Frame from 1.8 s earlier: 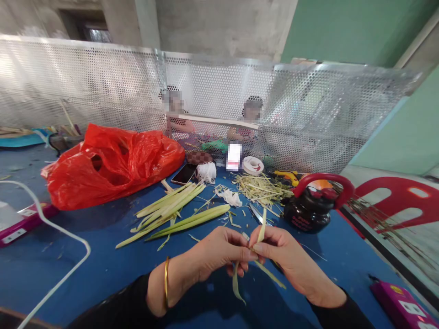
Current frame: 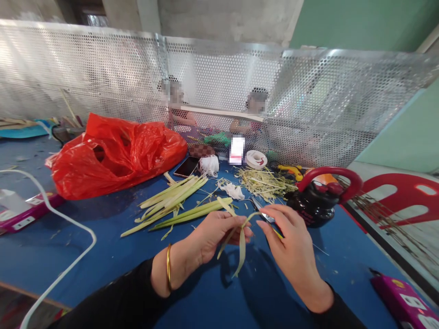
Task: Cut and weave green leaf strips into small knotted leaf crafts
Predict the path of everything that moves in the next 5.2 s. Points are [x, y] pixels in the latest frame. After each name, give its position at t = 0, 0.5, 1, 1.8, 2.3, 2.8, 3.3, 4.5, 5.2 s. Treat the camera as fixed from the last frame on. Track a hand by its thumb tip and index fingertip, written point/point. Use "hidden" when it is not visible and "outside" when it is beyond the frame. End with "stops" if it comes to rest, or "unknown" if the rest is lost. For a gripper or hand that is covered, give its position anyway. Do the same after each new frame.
pale green woven leaf strip: [241, 225] [249, 225] [244, 222] [246, 224] [248, 228] [242, 226] [251, 254] [249, 235] [248, 234]
left hand: [249, 217]/[250, 227] [255, 221]/[257, 224] [244, 210]/[249, 215] [253, 222]/[254, 227] [255, 224]/[255, 233] [250, 222]/[251, 226] [258, 249]/[264, 260] [254, 221]/[260, 244] [256, 237]/[255, 247]
right hand: [264, 222]/[261, 216] [239, 236]/[243, 252] [241, 243]/[248, 264] [259, 221]/[258, 232] [255, 220]/[248, 226] [248, 239]/[249, 252] [248, 231]/[247, 238] [261, 217]/[253, 223] [258, 223]/[259, 233]

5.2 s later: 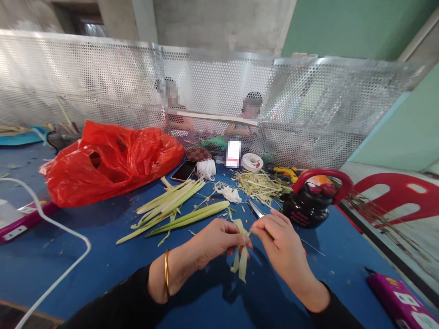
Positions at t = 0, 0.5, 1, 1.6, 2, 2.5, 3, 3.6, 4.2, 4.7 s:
pale green woven leaf strip: [245, 238] [246, 246] [242, 225] [240, 223] [240, 224] [242, 227] [241, 227] [241, 225] [246, 232] [250, 242]
left hand: [252, 240]/[252, 250] [255, 253]/[251, 263] [243, 213]/[249, 229] [240, 214]/[244, 224] [247, 220]/[248, 223] [251, 226]/[248, 222] [250, 226]/[247, 222] [240, 214]/[246, 221] [254, 233]/[250, 246] [253, 254]/[250, 267]
right hand: [254, 226]/[256, 236] [248, 232]/[251, 244] [258, 228]/[256, 232] [254, 228]/[252, 231] [239, 239]/[244, 236] [244, 240]/[246, 253] [243, 243]/[239, 256] [257, 227]/[253, 222] [257, 226]/[254, 221] [251, 232]/[257, 246]

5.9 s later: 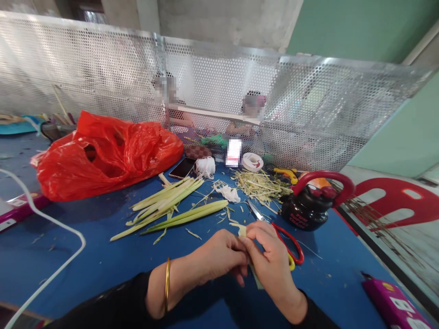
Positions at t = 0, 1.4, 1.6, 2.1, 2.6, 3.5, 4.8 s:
pale green woven leaf strip: [244, 238] [237, 226] [237, 227] [239, 223] [238, 224] [237, 224] [231, 227]
left hand: [251, 263]/[251, 271] [248, 225]/[244, 236] [243, 218]/[246, 227] [249, 224]/[248, 224] [245, 226]/[243, 225] [239, 214]/[244, 224] [241, 221]/[243, 222]
right hand: [246, 235]/[247, 247] [248, 234]/[249, 249] [251, 231]/[249, 238] [239, 238]/[240, 249] [237, 245]/[240, 260] [249, 231]/[250, 247] [237, 256]/[227, 254]

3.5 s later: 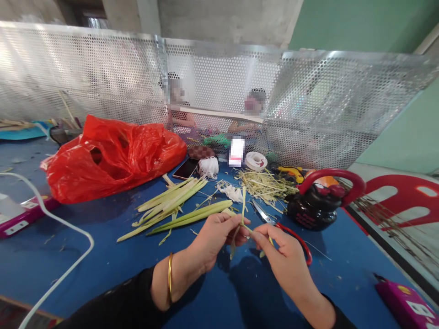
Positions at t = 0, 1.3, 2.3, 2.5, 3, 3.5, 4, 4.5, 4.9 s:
pale green woven leaf strip: [242, 225] [237, 228] [237, 225] [235, 220] [246, 235] [246, 234] [244, 229] [251, 245] [253, 242]
left hand: [245, 214]/[249, 224] [247, 221]/[248, 222] [244, 219]/[249, 222] [242, 218]/[245, 219] [256, 229]/[254, 243] [256, 232]/[253, 238] [248, 227]/[247, 231] [256, 247]/[258, 252] [261, 250]/[261, 257]
right hand: [255, 232]/[256, 248] [243, 257]/[233, 255] [241, 252]/[238, 257] [244, 252]/[236, 248] [257, 236]/[254, 241] [252, 225]/[258, 239] [257, 235]/[246, 232] [260, 236]/[253, 238] [258, 232]/[255, 240]

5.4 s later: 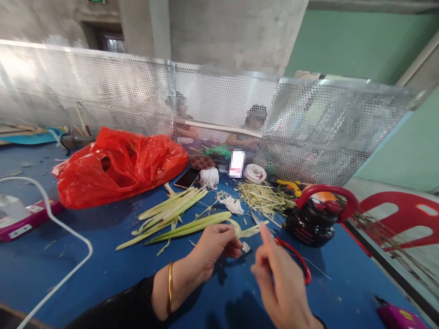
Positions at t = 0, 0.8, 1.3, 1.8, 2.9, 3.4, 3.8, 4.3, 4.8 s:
pale green woven leaf strip: [239, 233] [239, 233] [239, 232] [244, 240] [246, 246] [244, 243] [245, 242] [247, 242] [245, 252]
left hand: [242, 235]/[239, 242] [239, 238]/[237, 242] [244, 229]/[240, 239] [248, 237]/[248, 246] [245, 251]/[250, 253] [241, 243]/[251, 251] [243, 241]/[249, 247] [252, 250]/[255, 251] [253, 269]/[257, 273]
right hand: [252, 261]/[258, 224] [227, 286]/[237, 234] [269, 232]/[268, 237] [252, 237]/[249, 235] [262, 244]/[256, 244] [262, 244]/[254, 247] [264, 244]/[254, 243] [258, 246]/[251, 239] [249, 255]/[248, 262]

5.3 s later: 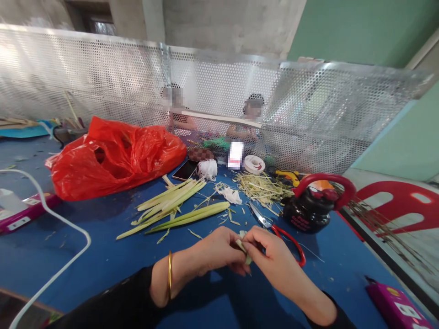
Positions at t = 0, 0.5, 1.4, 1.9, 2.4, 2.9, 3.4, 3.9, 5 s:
pale green woven leaf strip: [244, 247] [253, 258] [251, 253] [242, 241] [243, 235] [235, 221] [240, 220] [238, 220] [253, 255]
left hand: [245, 263]/[253, 264] [252, 267]/[258, 275] [258, 240]/[263, 266] [247, 223]/[249, 250] [245, 224]/[249, 246] [232, 211]/[242, 223] [250, 224]/[252, 227] [247, 219]/[242, 223] [256, 257]/[246, 267]
right hand: [246, 242]/[247, 254] [245, 232]/[247, 243] [249, 226]/[246, 244] [247, 237]/[243, 240] [257, 225]/[257, 233] [249, 238]/[250, 243] [238, 240]/[234, 252] [233, 254]/[235, 269] [248, 233]/[252, 239]

